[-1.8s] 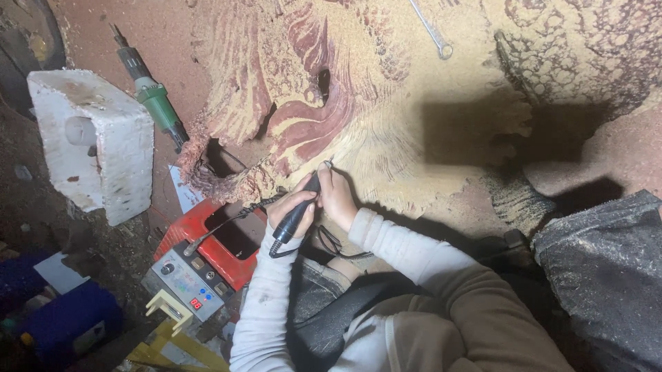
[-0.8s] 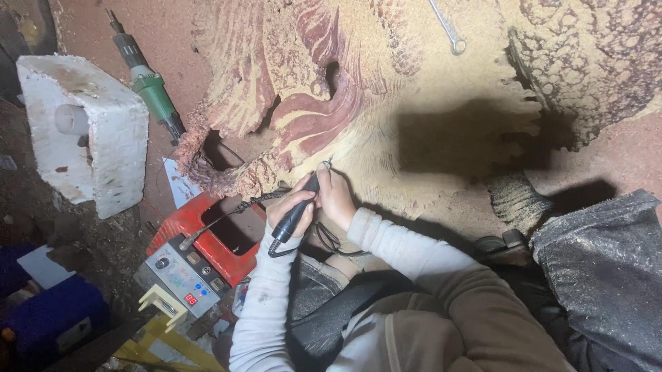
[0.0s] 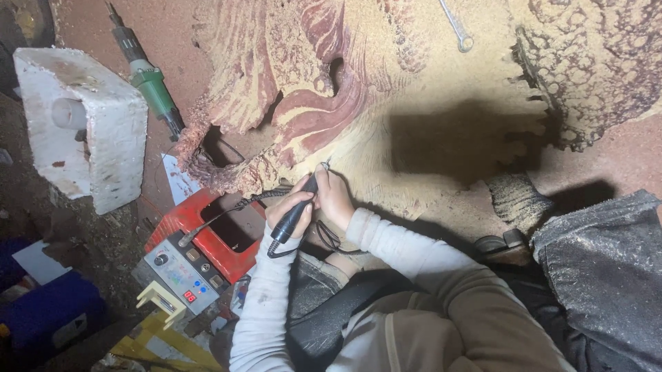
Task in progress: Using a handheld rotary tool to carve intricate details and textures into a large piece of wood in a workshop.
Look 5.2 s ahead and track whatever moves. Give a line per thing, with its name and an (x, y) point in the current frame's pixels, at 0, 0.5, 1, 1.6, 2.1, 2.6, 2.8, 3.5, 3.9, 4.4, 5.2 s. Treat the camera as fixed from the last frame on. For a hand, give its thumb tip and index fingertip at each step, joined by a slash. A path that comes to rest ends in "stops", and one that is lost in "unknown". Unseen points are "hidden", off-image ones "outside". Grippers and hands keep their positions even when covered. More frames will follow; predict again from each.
black handheld rotary carving tool: (295, 210) (295, 212) (293, 214) (292, 214) (293, 214) (295, 217) (295, 218) (322, 240) (338, 231) stops
left hand: (311, 204)/(313, 197) (310, 205)/(311, 198) (308, 206)/(309, 200) (307, 207)/(308, 199) (309, 205)/(310, 199) (310, 207)/(310, 201) (310, 210)/(311, 204) (323, 225)/(321, 219) (335, 222)/(334, 216) (339, 220)/(337, 216) (348, 229)/(342, 224)
right hand: (320, 166)/(313, 190) (318, 168)/(312, 194) (316, 169)/(309, 196) (315, 171)/(309, 198) (316, 172)/(309, 196) (316, 175)/(309, 200) (315, 176)/(308, 201) (311, 193)/(312, 208) (330, 192)/(326, 195) (324, 189)/(321, 198) (326, 193)/(323, 203)

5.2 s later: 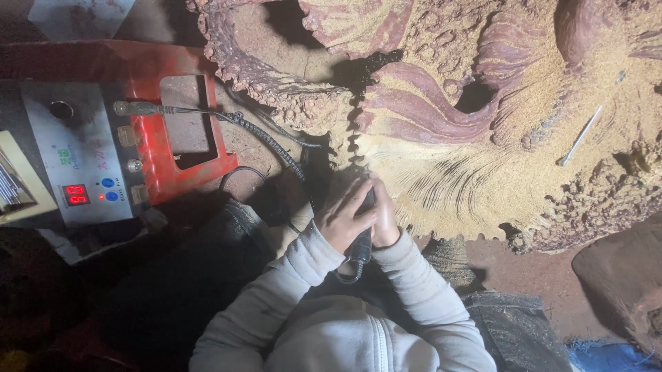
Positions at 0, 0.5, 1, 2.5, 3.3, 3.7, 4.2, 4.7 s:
black handheld rotary carving tool: (363, 220) (353, 223) (339, 220) (418, 187) (427, 200) (419, 200) (419, 199) (429, 193)
left hand: (379, 219)/(375, 212) (367, 217)/(367, 212) (359, 213)/(362, 213) (429, 193)/(428, 189) (449, 205)/(448, 200) (438, 206)/(439, 201) (438, 206)/(438, 202) (455, 200)/(454, 195)
right hand: (376, 173)/(362, 179) (366, 179)/(352, 180) (363, 170)/(351, 185) (458, 168)/(422, 169) (458, 170)/(422, 177) (451, 173)/(416, 177) (451, 171)/(414, 178) (460, 168)/(424, 170)

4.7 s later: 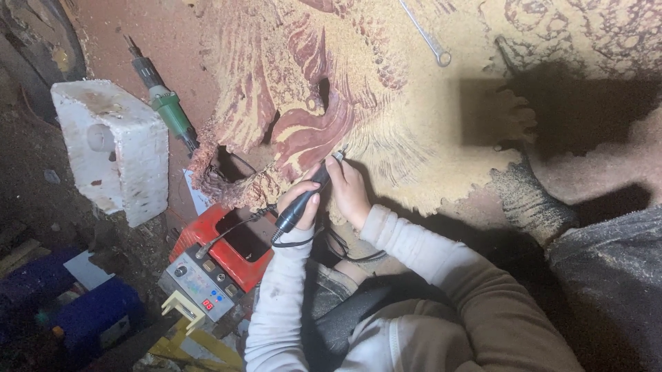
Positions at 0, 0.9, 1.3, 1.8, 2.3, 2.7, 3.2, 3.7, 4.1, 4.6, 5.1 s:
black handheld rotary carving tool: (303, 198) (302, 199) (300, 201) (298, 202) (297, 203) (295, 203) (292, 204) (291, 204) stops
left hand: (318, 192)/(322, 187) (320, 191)/(322, 187) (318, 195)/(319, 191) (315, 194)/(317, 190) (314, 195)/(316, 191) (312, 196)/(314, 192) (310, 195)/(312, 192) (308, 195)/(310, 191) (307, 197)/(309, 193) (304, 197)/(306, 194) (302, 198)/(304, 196)
right hand: (330, 158)/(324, 175) (332, 158)/(324, 173) (330, 162)/(323, 177) (329, 164)/(323, 179) (328, 164)/(321, 178) (327, 166)/(320, 177) (325, 167)/(318, 179) (323, 167)/(317, 189) stops

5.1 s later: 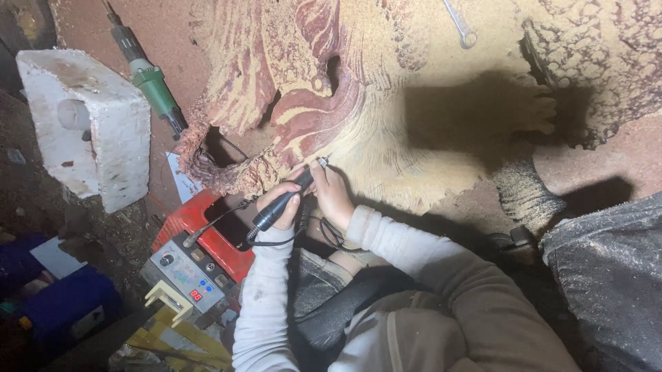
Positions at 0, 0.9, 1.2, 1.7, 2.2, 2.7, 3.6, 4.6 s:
black handheld rotary carving tool: (283, 200) (281, 203) (281, 204) (280, 206) (281, 207) (281, 209) (305, 227) (306, 219)
left hand: (299, 190)/(302, 188) (299, 195)/(300, 193) (296, 196)/(298, 195) (297, 199)/(298, 197) (297, 201)/(299, 199) (298, 201)/(299, 201) (317, 213)/(316, 203) (320, 204)/(321, 196)
right hand: (315, 161)/(309, 183) (314, 164)/(305, 190) (313, 166)/(303, 190) (311, 167)/(302, 194) (310, 168)/(301, 198) (309, 168)/(302, 199) (313, 185)/(310, 203) (316, 176)/(311, 201)

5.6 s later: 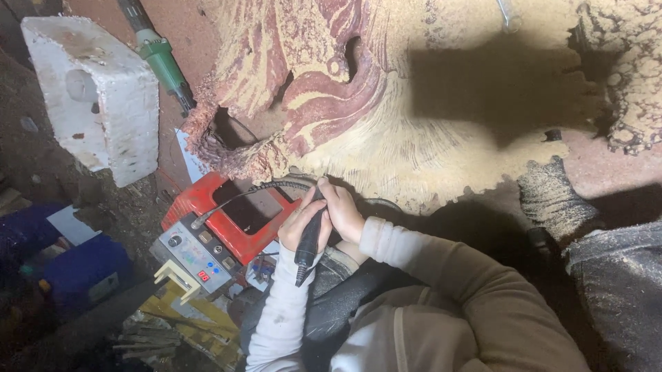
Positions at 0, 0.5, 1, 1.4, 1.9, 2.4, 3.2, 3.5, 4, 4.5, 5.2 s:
black handheld rotary carving tool: (311, 228) (309, 229) (309, 231) (310, 243) (288, 297) (307, 280) (312, 135) (291, 128) (306, 129) (292, 135) (290, 141)
left hand: (325, 211)/(327, 204) (325, 211)/(327, 204) (323, 214)/(326, 207) (322, 231)/(320, 222) (317, 299)/(303, 284) (335, 288)/(326, 269) (331, 131)/(341, 116) (297, 114)/(322, 93) (320, 128)/(329, 110) (313, 130)/(323, 115) (313, 133)/(320, 119)
right hand: (322, 180)/(314, 205) (322, 179)/(313, 204) (322, 184)/(314, 209) (311, 197)/(311, 220) (299, 254)/(304, 257) (327, 241)/(323, 250) (358, 81)/(349, 93) (340, 74)/(330, 95) (356, 78)/(346, 93) (329, 77)/(326, 101) (323, 87)/(320, 107)

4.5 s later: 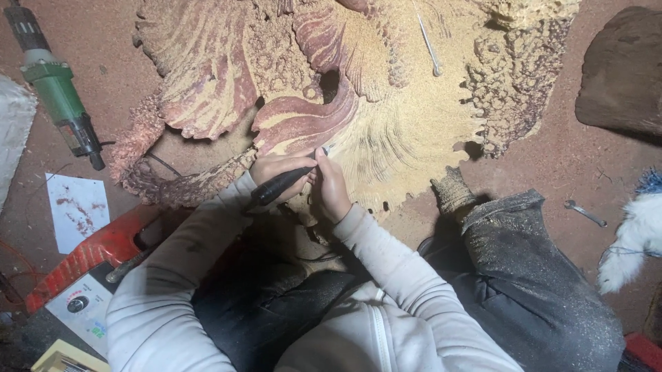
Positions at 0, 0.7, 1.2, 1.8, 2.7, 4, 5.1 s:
black handheld rotary carving tool: (283, 181) (277, 187) (272, 191) (271, 194) (267, 205) (275, 206) (269, 213)
left hand: (306, 176)/(315, 165) (300, 180)/(308, 169) (297, 184)/(304, 172) (296, 189)/(303, 177) (298, 197)/(304, 185) (286, 201)/(295, 192) (283, 203)/(298, 192)
right hand: (317, 141)/(310, 157) (311, 147)/(301, 162) (307, 153)/(297, 166) (306, 159)/(291, 170) (300, 168)/(285, 181) (303, 172)/(295, 183) (289, 172)/(274, 185)

